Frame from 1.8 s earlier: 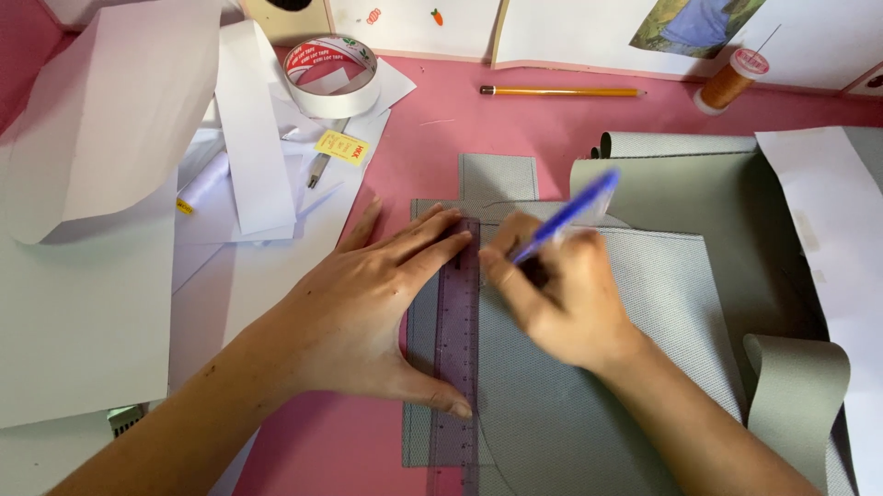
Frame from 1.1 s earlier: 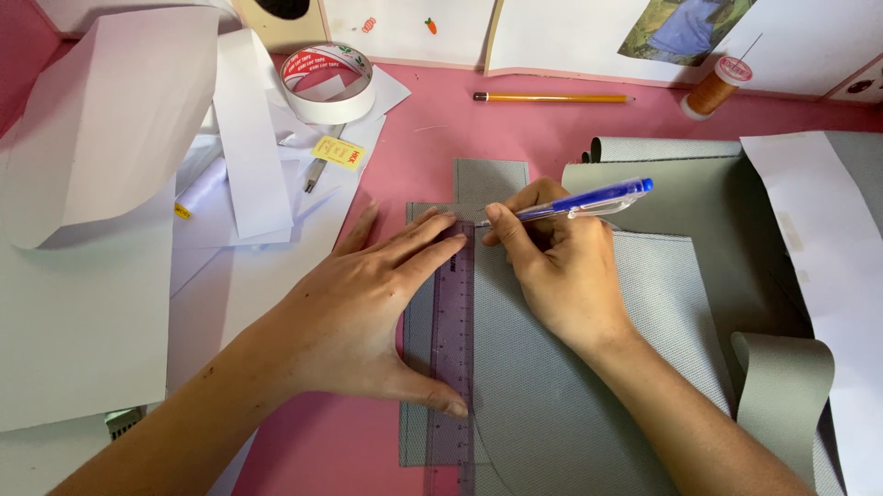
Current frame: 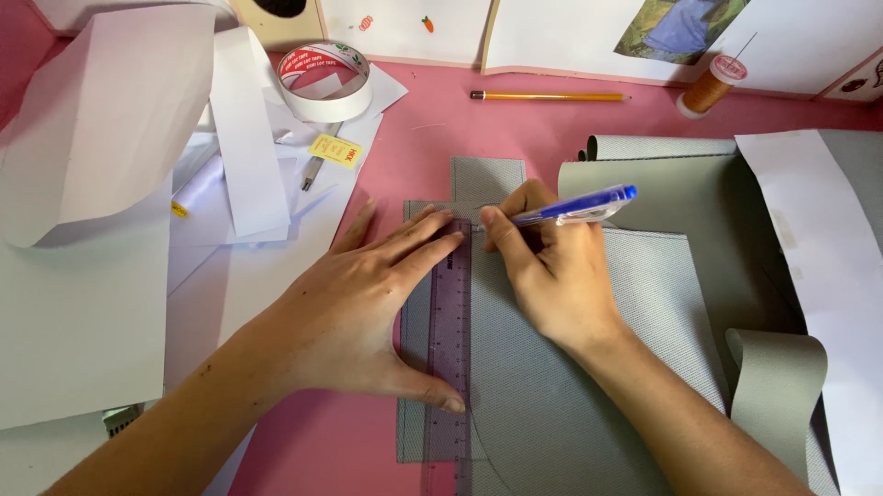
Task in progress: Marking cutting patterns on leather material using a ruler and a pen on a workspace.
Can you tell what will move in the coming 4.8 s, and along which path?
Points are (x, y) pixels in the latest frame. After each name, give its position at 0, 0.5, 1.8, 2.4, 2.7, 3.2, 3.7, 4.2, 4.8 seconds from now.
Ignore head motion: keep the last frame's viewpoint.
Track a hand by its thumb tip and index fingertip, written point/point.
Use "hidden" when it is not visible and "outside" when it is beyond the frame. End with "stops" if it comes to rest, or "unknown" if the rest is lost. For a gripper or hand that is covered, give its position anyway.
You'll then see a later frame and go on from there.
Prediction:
blue ballpoint pen: (557, 209) (561, 207) (507, 244) (549, 295) (548, 296) (547, 298) (545, 298) (553, 293) (547, 417)
clear purple ruler: (448, 383) (449, 386) (449, 391) (447, 393) (447, 393) (449, 395) (449, 396) (448, 399) (409, 413)
left hand: (458, 418)/(457, 233) (458, 416)/(458, 235) (458, 415)/(455, 237) (459, 416)/(456, 236) (458, 414)/(458, 236) (460, 415)/(457, 237) (459, 416)/(457, 239) (458, 418)/(456, 240) (386, 265)/(362, 156)
right hand: (490, 213)/(498, 238) (493, 214)/(501, 250) (455, 295)/(494, 324) (481, 327)/(503, 361) (481, 327)/(504, 360) (479, 331)/(506, 372) (480, 332)/(504, 371) (484, 322)/(499, 349) (489, 426)/(529, 339)

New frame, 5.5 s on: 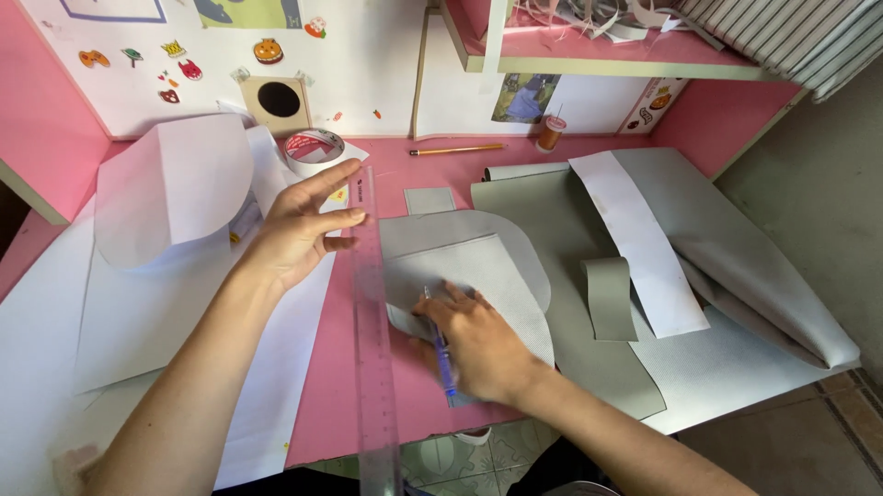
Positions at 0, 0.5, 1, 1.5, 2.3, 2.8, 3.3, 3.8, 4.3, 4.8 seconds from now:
blue ballpoint pen: (439, 347) (553, 300) (502, 315) (488, 287) (488, 220) (496, 201) (504, 198) (513, 190) stops
clear purple ruler: (373, 324) (362, 331) (370, 345) (435, 363) (430, 342) (428, 336) (430, 332) (442, 317) (441, 318) (444, 326)
grey rounded leather piece: (469, 303) (481, 284) (484, 271) (508, 282) stops
larger grey rounded leather piece: (508, 248) (411, 308) (421, 301) stops
left hand: (364, 215)/(357, 162) (371, 228)/(369, 168) (387, 249)/(392, 190) (429, 293)/(440, 254) (437, 370)/(430, 264) (437, 374)/(431, 264) (457, 338)/(419, 272) (472, 399)/(500, 400) (458, 411)/(487, 415) (467, 362)/(458, 270)
right hand: (425, 348)/(420, 315) (543, 290)/(523, 280) (458, 329)/(457, 288) (451, 292)/(461, 255) (451, 208)/(443, 205) (460, 198)/(441, 208) (474, 190)/(456, 201) (486, 179)/(469, 188) (481, 185)/(464, 193) (472, 195)/(470, 201)

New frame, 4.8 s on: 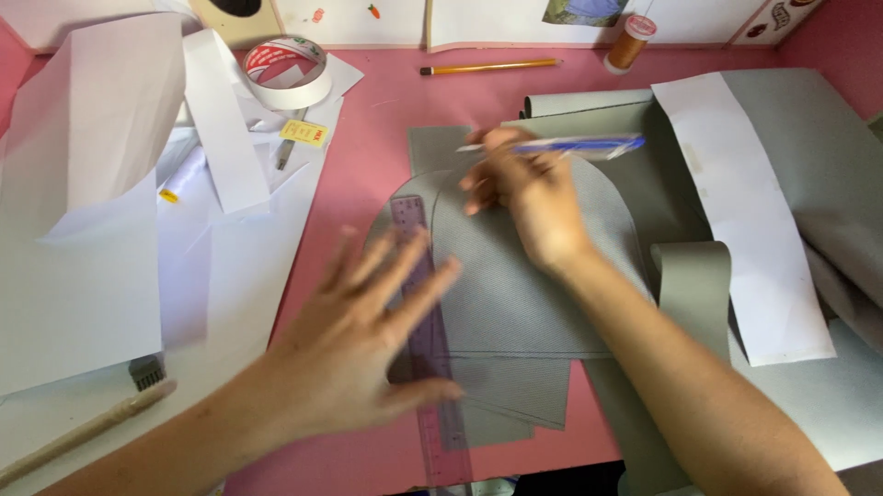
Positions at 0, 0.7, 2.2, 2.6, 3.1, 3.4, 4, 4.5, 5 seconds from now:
blue ballpoint pen: (555, 145) (523, 185) (566, 160) (559, 163) (553, 164) stops
clear purple ruler: (430, 344) (423, 358) (431, 342) (441, 337) (417, 370) (415, 371) (416, 370) (417, 365) (417, 362)
left hand: (461, 396)/(456, 263) (435, 381)/(431, 235) (443, 432)/(508, 443) (452, 376)/(456, 248) (423, 380)/(416, 235) (423, 381)/(418, 228) (425, 386)/(416, 234) (422, 374)/(421, 247) (421, 391)/(420, 246)
right hand: (488, 142)/(485, 152) (470, 161)/(457, 149) (512, 131)/(496, 128) (502, 137)/(488, 131) (495, 142)/(477, 136) (485, 142)/(470, 144) (483, 146)/(468, 152) stops

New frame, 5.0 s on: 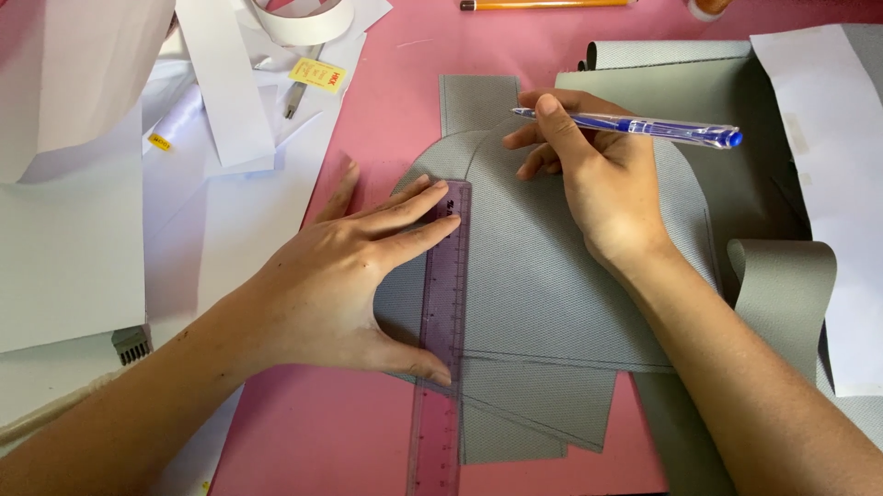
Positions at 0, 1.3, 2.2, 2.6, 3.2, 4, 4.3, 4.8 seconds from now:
blue ballpoint pen: (626, 124) (579, 117) (557, 124) (541, 123) (531, 110) (621, 93) stops
clear purple ruler: (440, 355) (437, 349) (436, 337) (437, 338) (408, 322) (327, 359) (313, 364) (347, 362)
left hand: (443, 389)/(453, 219) (439, 390)/(452, 210) (438, 392)/(451, 208) (439, 389)/(450, 209) (436, 271)/(371, 162) (358, 204)/(342, 177) (348, 186)/(354, 169) (462, 174)/outside
right hand: (545, 97)/(522, 106) (490, 141)/(504, 178) (476, 152)/(486, 181) (468, 157)/(484, 180) (464, 156)/(485, 171) (546, 85)/(534, 117) (544, 82)/(529, 120) (556, 76)/(543, 109)

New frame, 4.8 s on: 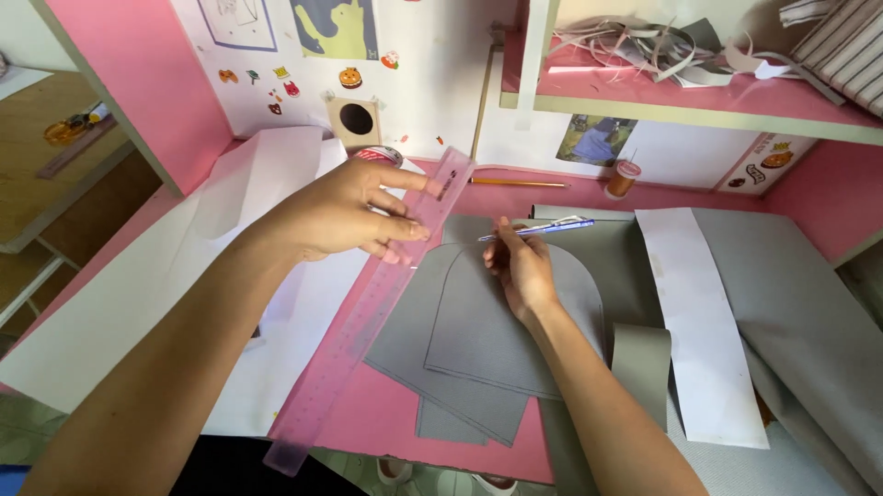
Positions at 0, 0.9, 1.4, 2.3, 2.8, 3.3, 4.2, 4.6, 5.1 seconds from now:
blue ballpoint pen: (538, 230) (552, 229) (505, 234) (496, 236) (498, 236) (499, 237) (499, 234) (499, 234) (529, 225)
clear purple ruler: (370, 310) (447, 344) (412, 343) (411, 339) (423, 347) stops
left hand: (421, 237)/(430, 183) (458, 346)/(470, 260) (416, 371)/(437, 263) (412, 362)/(436, 254) (426, 360)/(445, 269) (416, 372)/(444, 273) (414, 374)/(440, 274) (414, 376)/(442, 276) (413, 380)/(440, 261)
right hand: (503, 219)/(496, 235) (511, 221)/(514, 229) (462, 245)/(473, 264) (456, 251)/(468, 263) (456, 252)/(468, 262) (456, 252)/(466, 265) (454, 254)/(466, 263) (453, 252)/(465, 263) (491, 227)/(499, 245)

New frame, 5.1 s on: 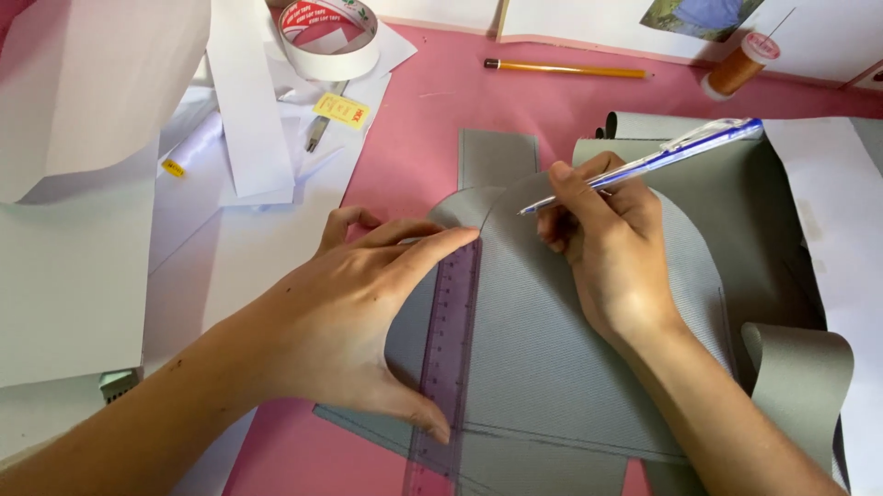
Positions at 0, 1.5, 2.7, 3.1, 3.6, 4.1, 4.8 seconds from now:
blue ballpoint pen: (640, 165) (584, 189) (515, 308) (561, 366) (553, 418) (563, 324) (545, 314)
clear purple ruler: (440, 406) (442, 398) (439, 418) (441, 419) (435, 425) stops
left hand: (437, 455)/(471, 236) (434, 451)/(469, 253) (439, 452)/(477, 260) (444, 447)/(472, 255) (440, 453)/(468, 259) stops
right hand: (559, 166)/(574, 200) (494, 215)/(516, 240) (466, 256)/(496, 274) (464, 331)/(517, 353) (454, 390)/(505, 406) (459, 397)/(511, 407) (449, 383)/(497, 397)

